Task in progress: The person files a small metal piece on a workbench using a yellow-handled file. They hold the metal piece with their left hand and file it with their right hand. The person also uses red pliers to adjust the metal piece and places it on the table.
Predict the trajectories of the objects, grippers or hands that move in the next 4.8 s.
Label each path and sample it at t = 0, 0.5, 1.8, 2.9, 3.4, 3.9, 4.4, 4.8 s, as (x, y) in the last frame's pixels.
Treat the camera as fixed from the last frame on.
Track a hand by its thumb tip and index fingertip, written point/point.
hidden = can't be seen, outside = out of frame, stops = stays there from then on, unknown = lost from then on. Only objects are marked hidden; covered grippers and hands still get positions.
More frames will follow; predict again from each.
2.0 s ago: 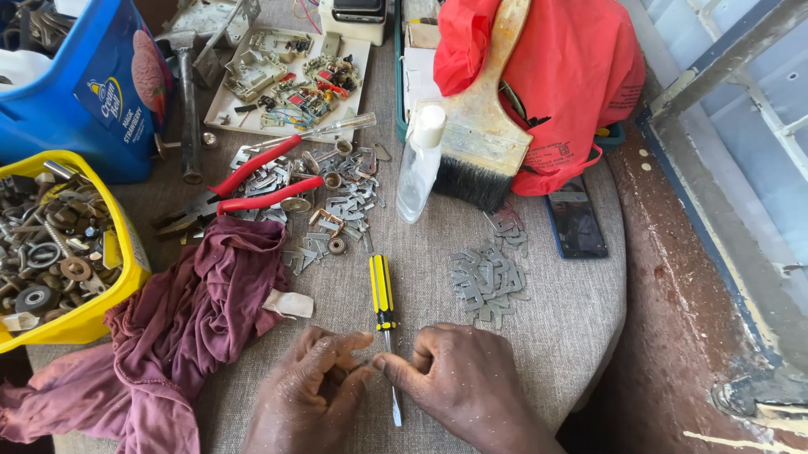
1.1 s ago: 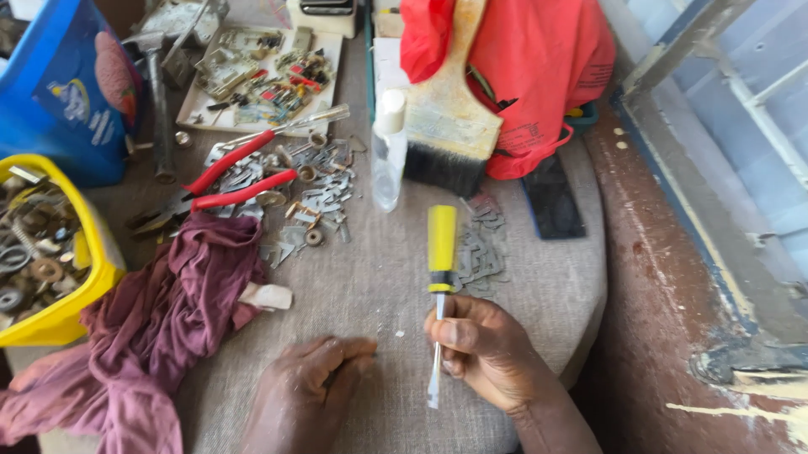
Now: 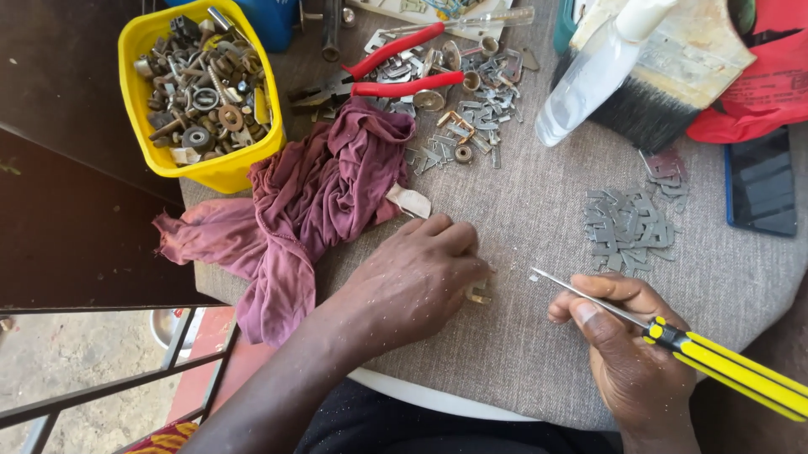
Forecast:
yellow and black screwdriver: (669, 337) (632, 339) (563, 341) (561, 353) (563, 344) (570, 334) (569, 332) (560, 340)
small flat metal piece: (480, 291) (470, 272) (478, 278) (475, 275) (479, 281) (477, 279) (483, 277) (476, 277)
left hand: (467, 288)/(474, 288) (467, 277)/(454, 282) (469, 300)/(463, 295) (464, 295)/(466, 290) (469, 295)/(468, 297) (464, 298)/(468, 293) stops
right hand: (581, 306)/(577, 284) (541, 315)/(552, 299) (503, 298)/(516, 306) (499, 300)/(513, 312) (503, 297)/(516, 305) (501, 289)/(516, 297) (500, 288)/(511, 290) (496, 293)/(504, 301)

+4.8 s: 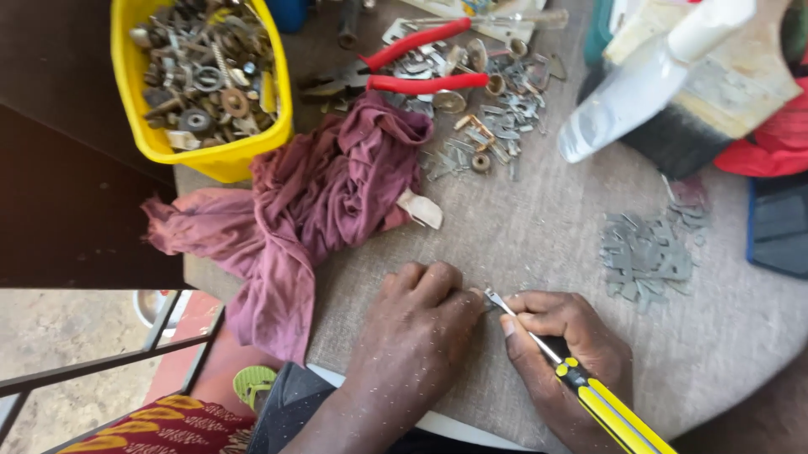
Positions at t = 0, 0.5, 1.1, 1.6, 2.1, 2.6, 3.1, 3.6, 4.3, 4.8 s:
yellow and black screwdriver: (576, 377) (579, 369) (603, 396) (585, 393) (592, 393) (586, 391) (584, 395) (662, 406) (630, 427) (616, 406)
small flat metal piece: (487, 299) (487, 301) (488, 302) (485, 302) (488, 304) (485, 306) (485, 307) (486, 309) (500, 314) (501, 308)
left hand: (472, 316)/(471, 316) (469, 310)/(476, 308) (475, 313)/(475, 308) (473, 308)/(466, 317) (481, 309)/(474, 307) (482, 307)/(467, 319) (482, 307)/(475, 310) (455, 307)/(483, 284) (508, 334)/(501, 322) (510, 323)/(494, 323)
right hand: (508, 319)/(518, 329) (513, 316)/(526, 324) (524, 334)/(537, 347) (506, 337)/(523, 347) (516, 334)/(532, 344) (511, 332)/(531, 345) (512, 333)/(533, 344) (575, 331)/(594, 342) (547, 364)/(552, 360) (538, 354)/(541, 346)

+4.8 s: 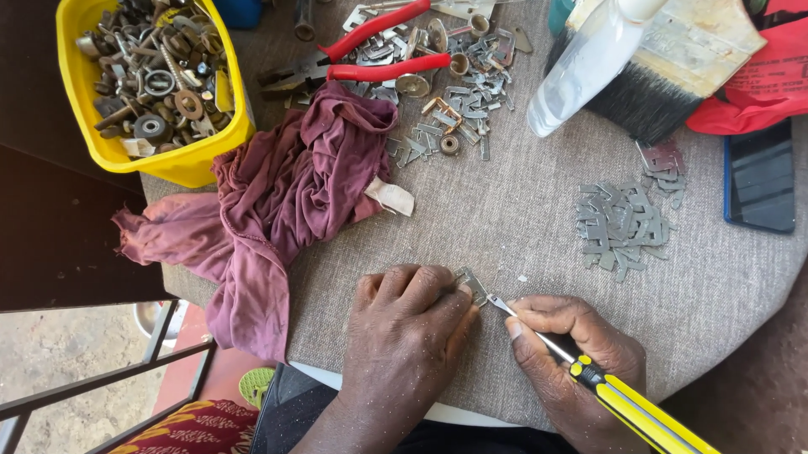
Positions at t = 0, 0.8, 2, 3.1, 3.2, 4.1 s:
yellow and black screwdriver: (590, 375) (586, 354) (631, 374) (575, 366) (568, 351) (560, 351)
left hand: (481, 301)/(466, 302) (478, 300)/(467, 297) (464, 288)/(452, 293) (457, 289)/(444, 302) (460, 289)/(447, 298) (454, 289)/(441, 302)
right hand: (512, 329)/(515, 321) (506, 308)/(508, 304) (537, 328)/(539, 324) (502, 317)/(504, 316) (496, 303)/(499, 302) (485, 301)/(489, 299)

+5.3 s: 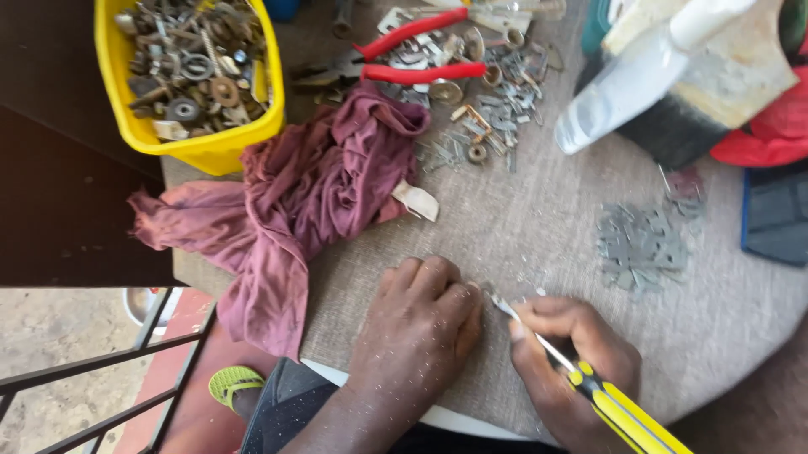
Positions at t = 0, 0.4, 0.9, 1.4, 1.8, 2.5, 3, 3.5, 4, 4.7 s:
yellow and black screwdriver: (588, 382) (594, 382) (584, 371) (613, 370) (651, 383) (609, 407) (590, 385) (578, 387) (580, 397) (582, 399)
small flat metal piece: (486, 293) (487, 292) (493, 298) (489, 310) (488, 315) (489, 313) (486, 307) stops
left hand: (482, 300)/(463, 308) (485, 294)/(468, 309) (483, 296)/(471, 304) (488, 307)/(475, 298) (474, 312)/(470, 330) (476, 323)/(472, 328) (473, 329)/(476, 313) (476, 325)/(475, 318) stops
right hand: (517, 327)/(521, 322) (520, 326)/(525, 324) (512, 316)/(516, 313) (535, 307)/(547, 302) (563, 321)/(577, 311) (529, 348)/(536, 352) (513, 329)/(516, 326) (510, 331)/(511, 326) (510, 340)/(513, 337) (510, 339)/(515, 339)

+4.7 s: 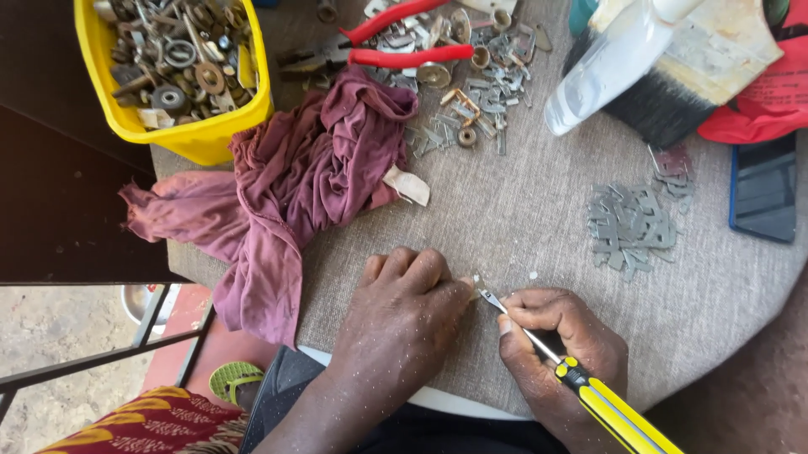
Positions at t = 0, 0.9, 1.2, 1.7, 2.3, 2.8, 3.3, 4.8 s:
yellow and black screwdriver: (574, 376) (599, 367) (588, 373) (585, 379) (611, 371) (572, 374) (572, 358) (554, 349)
left hand: (464, 305)/(462, 302) (470, 302)/(470, 296) (471, 300)/(464, 306) (471, 299)/(456, 308) (450, 302)/(474, 296) (480, 300)/(465, 308) (479, 295)/(468, 297) (474, 297)/(456, 303)
right hand: (503, 320)/(508, 320) (518, 310)/(521, 303) (512, 320)/(514, 319) (511, 324)/(513, 320) (523, 317)/(528, 316) (503, 321)/(507, 314) (503, 306)/(506, 303) (490, 294)/(497, 289)

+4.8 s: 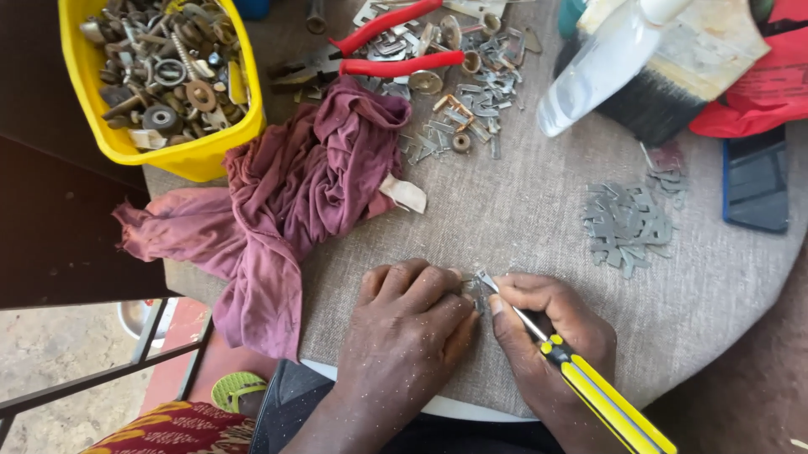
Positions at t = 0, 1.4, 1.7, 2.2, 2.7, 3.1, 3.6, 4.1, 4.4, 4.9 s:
yellow and black screwdriver: (561, 354) (645, 382) (668, 391) (569, 365) (552, 346) (547, 358) (595, 322) (593, 334) (596, 332) (584, 339)
small flat metal piece: (472, 289) (480, 301) (480, 315) (463, 280) (461, 273) (466, 273) (472, 284) (469, 283) (472, 283) (474, 288)
left hand: (478, 305)/(461, 312) (482, 304)/(473, 298) (468, 319)/(504, 311) (456, 297)/(452, 284) (459, 279)/(437, 295) (457, 281)/(441, 288) (455, 279)/(444, 292) (450, 286)/(456, 288) (454, 284)/(454, 288) (457, 280)/(447, 294)
right hand: (494, 301)/(501, 296) (556, 314)/(563, 315) (584, 324)/(596, 319) (494, 314)/(502, 312) (483, 300)/(487, 297) (484, 304)/(490, 303) (505, 294)/(505, 294) (504, 310)/(509, 303) (504, 309)/(509, 306) (500, 305)/(508, 301)

